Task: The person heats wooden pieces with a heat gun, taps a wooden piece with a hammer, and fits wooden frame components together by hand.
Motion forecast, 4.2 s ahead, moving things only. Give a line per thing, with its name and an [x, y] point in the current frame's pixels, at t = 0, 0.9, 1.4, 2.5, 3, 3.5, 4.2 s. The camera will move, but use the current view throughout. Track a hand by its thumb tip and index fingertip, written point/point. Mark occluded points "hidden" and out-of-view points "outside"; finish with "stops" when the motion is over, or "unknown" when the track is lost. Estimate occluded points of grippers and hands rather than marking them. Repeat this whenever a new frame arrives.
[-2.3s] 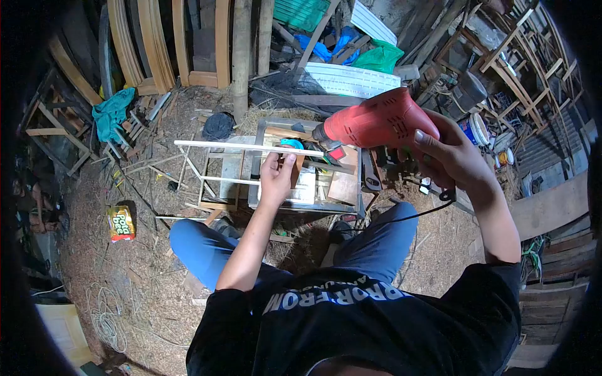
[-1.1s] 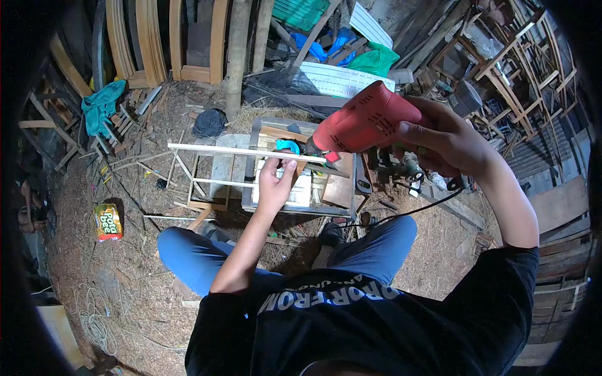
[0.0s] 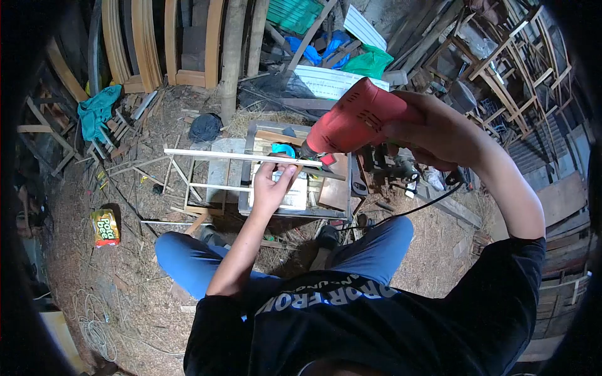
red corded electric drill: [362, 118] [350, 108] [346, 101] [339, 103] [340, 103] [341, 105] [344, 106]
right hand: [388, 132]/[378, 108] [380, 127]/[374, 91] [370, 119]/[367, 87] [363, 128]/[360, 96] [363, 126]/[361, 101] [366, 127]/[362, 100] [371, 127]/[361, 92]

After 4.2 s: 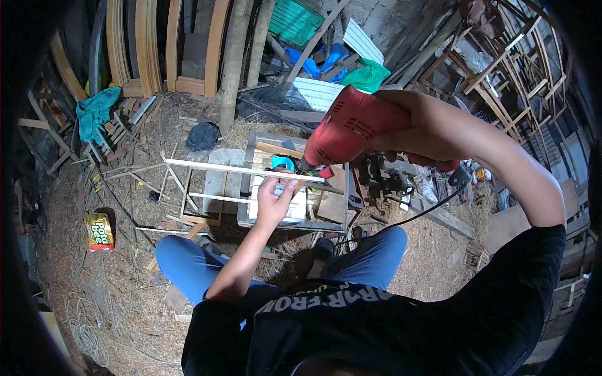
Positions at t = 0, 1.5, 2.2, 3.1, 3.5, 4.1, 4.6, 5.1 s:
right hand: [380, 146]/[370, 111] [380, 149]/[371, 114] [379, 149]/[371, 118] [377, 147]/[370, 109] [376, 146]/[370, 112] [375, 145]/[368, 117] [367, 152]/[353, 111] [365, 155]/[347, 112]

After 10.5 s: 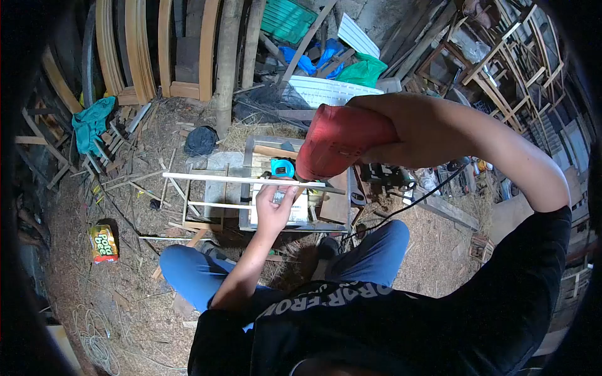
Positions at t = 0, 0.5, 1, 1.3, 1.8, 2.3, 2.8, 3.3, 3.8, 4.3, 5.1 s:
red corded electric drill: [341, 137] [341, 138] [339, 141] [340, 143] [342, 145] [351, 144] [421, 138] [481, 192] [468, 221] [439, 234] [407, 245]
wooden frame of two pale sticks and a brown crosspiece: [245, 180] [245, 179] [244, 179] [245, 178] [244, 180] [244, 189] [245, 194] [302, 174] [400, 160] [427, 177] [410, 190]
left hand: [293, 188]/[290, 185] [293, 187]/[290, 183] [294, 187]/[291, 182] [294, 187]/[291, 182] [293, 188]/[290, 182] [296, 190]/[294, 187] [295, 193]/[298, 192] [352, 197]/[348, 193] [413, 205]/[396, 209] [428, 213]/[419, 212] [400, 216]/[397, 212]
right hand: [366, 163]/[348, 125] [363, 164]/[345, 124] [367, 166]/[345, 124] [365, 167]/[341, 124] [369, 169]/[350, 127] [378, 166]/[358, 120] [439, 161]/[429, 136] [482, 204]/[480, 187] [460, 221]/[458, 219] [428, 235]/[424, 231] [393, 250]/[390, 248]

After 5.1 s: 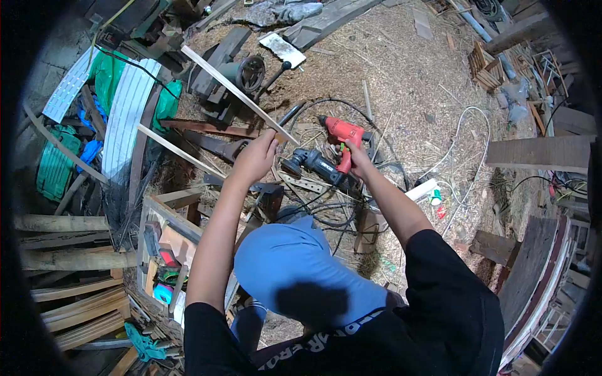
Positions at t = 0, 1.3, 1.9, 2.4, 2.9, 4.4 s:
red corded electric drill: [346, 133] [315, 135] [315, 135] [315, 135] [315, 135] hidden
wooden frame of two pale sticks and a brown crosspiece: [241, 96] [178, 135] [182, 136] [182, 137] [182, 137] [94, 319]
left hand: [277, 142]/[270, 140] [220, 144]/[220, 143] [224, 147]/[223, 146] [223, 146]/[221, 146] [223, 146]/[222, 144] [108, 294]/[105, 285]
right hand: [345, 140]/[342, 138] [265, 164]/[265, 161] [262, 163]/[263, 162] [262, 165]/[265, 160] [258, 165]/[262, 161] [90, 292]/[73, 276]

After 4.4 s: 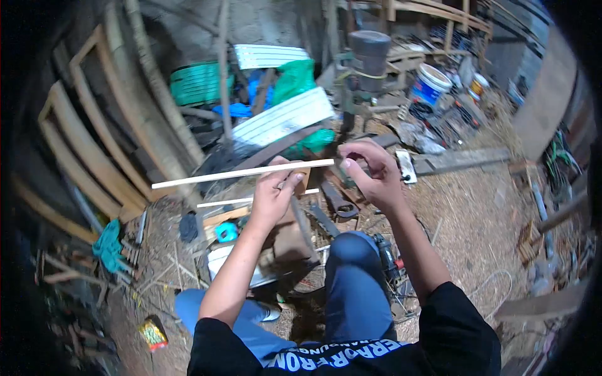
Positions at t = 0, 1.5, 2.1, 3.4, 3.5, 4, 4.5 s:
wooden frame of two pale sticks and a brown crosspiece: [245, 172] [169, 248] [164, 258] [168, 271] [168, 271] [163, 268] [161, 268]
left hand: [298, 177]/[298, 173] [207, 255]/[207, 249] [198, 258]/[196, 253] [190, 263]/[188, 262] [189, 263]/[188, 262] [187, 258]/[186, 258] [187, 258]/[186, 257]
right hand: [345, 163]/[343, 150] [196, 248]/[198, 240] [195, 247]/[196, 240] [202, 246]/[196, 239] [200, 231]/[196, 226] [192, 245]/[189, 242] [194, 249]/[192, 245]

